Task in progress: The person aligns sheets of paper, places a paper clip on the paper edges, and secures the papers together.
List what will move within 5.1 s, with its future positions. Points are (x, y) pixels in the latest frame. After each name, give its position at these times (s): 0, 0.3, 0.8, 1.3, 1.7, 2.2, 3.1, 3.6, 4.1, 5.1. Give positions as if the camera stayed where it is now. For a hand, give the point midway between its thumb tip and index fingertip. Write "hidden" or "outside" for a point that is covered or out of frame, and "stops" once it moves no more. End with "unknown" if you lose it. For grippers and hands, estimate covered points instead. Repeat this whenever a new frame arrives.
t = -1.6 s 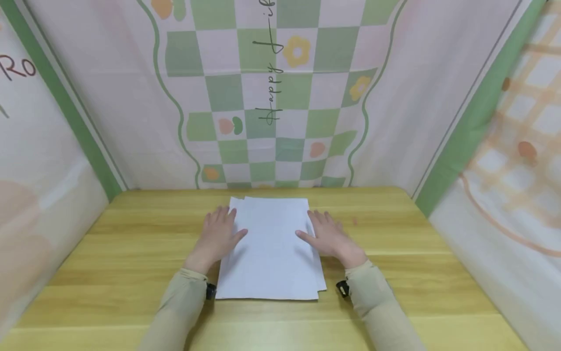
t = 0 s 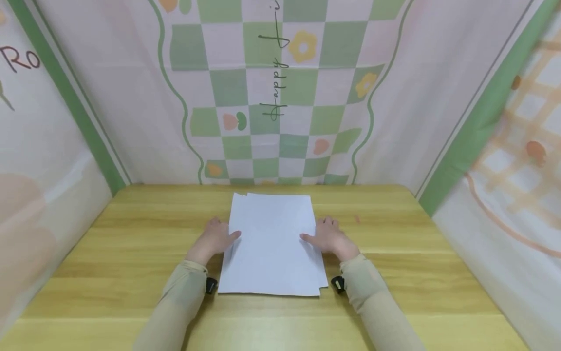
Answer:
left hand: (245, 232) (245, 232) (245, 231) (246, 234) (248, 235) (250, 235) (252, 230) (254, 232) stops

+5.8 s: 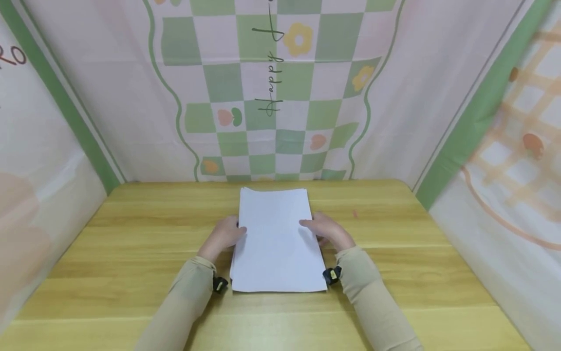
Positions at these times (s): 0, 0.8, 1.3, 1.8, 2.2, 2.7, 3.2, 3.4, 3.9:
stack of white paper sheets: (276, 238) (274, 239) (273, 238) (273, 232) (272, 231) (273, 228) (271, 224) (270, 222) (269, 217)
left hand: (255, 228) (248, 230) (246, 227) (243, 222) (243, 220) (244, 217) (246, 208) (246, 206) (244, 202)
right hand: (317, 224) (318, 228) (319, 230) (322, 228) (322, 225) (321, 220) (319, 213) (318, 211) (317, 203)

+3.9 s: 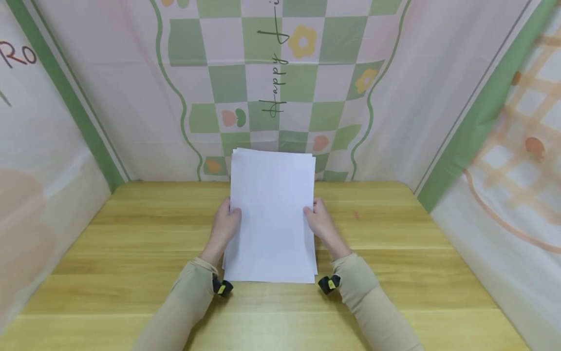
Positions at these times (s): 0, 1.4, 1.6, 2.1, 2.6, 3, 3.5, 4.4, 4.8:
stack of white paper sheets: (272, 216) (273, 203) (272, 200) (272, 196) stops
left hand: (247, 202) (250, 192) stops
right hand: (319, 204) (318, 192) (319, 194) (319, 188) stops

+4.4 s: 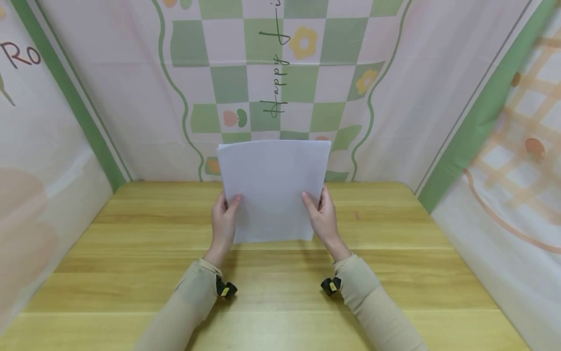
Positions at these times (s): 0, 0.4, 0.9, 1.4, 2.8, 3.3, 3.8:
left hand: (250, 190) (252, 189) (253, 189) (251, 195) (250, 205) (250, 208) (250, 212)
right hand: (319, 186) (320, 186) (321, 184) (318, 187) (309, 207) (310, 214) (312, 217)

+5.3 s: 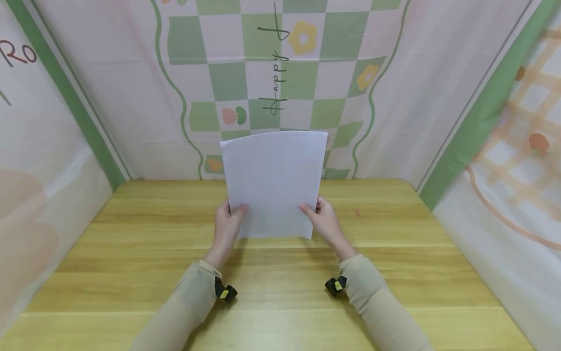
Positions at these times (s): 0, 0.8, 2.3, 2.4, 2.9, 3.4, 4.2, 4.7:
left hand: (255, 200) (258, 196) (256, 184) (255, 182) (254, 179) (252, 177) (251, 172) (251, 172)
right hand: (313, 201) (312, 197) (313, 187) (313, 185) (314, 183) (314, 181) (315, 176) (316, 174)

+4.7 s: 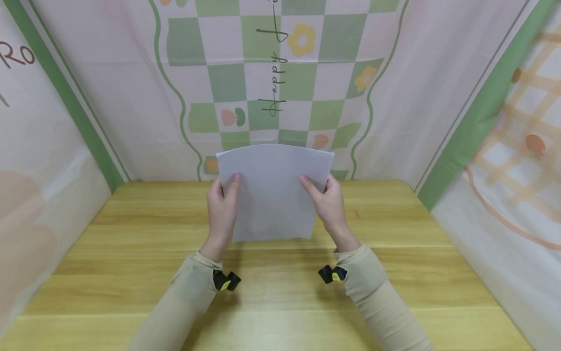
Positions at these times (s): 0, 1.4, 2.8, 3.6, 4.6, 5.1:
stack of white paper sheets: (273, 196) (274, 198) (277, 200) (275, 203) (276, 209) (276, 209)
left hand: (250, 172) (246, 162) (245, 157) (241, 158) stops
right hand: (315, 174) (323, 163) (331, 157) stops

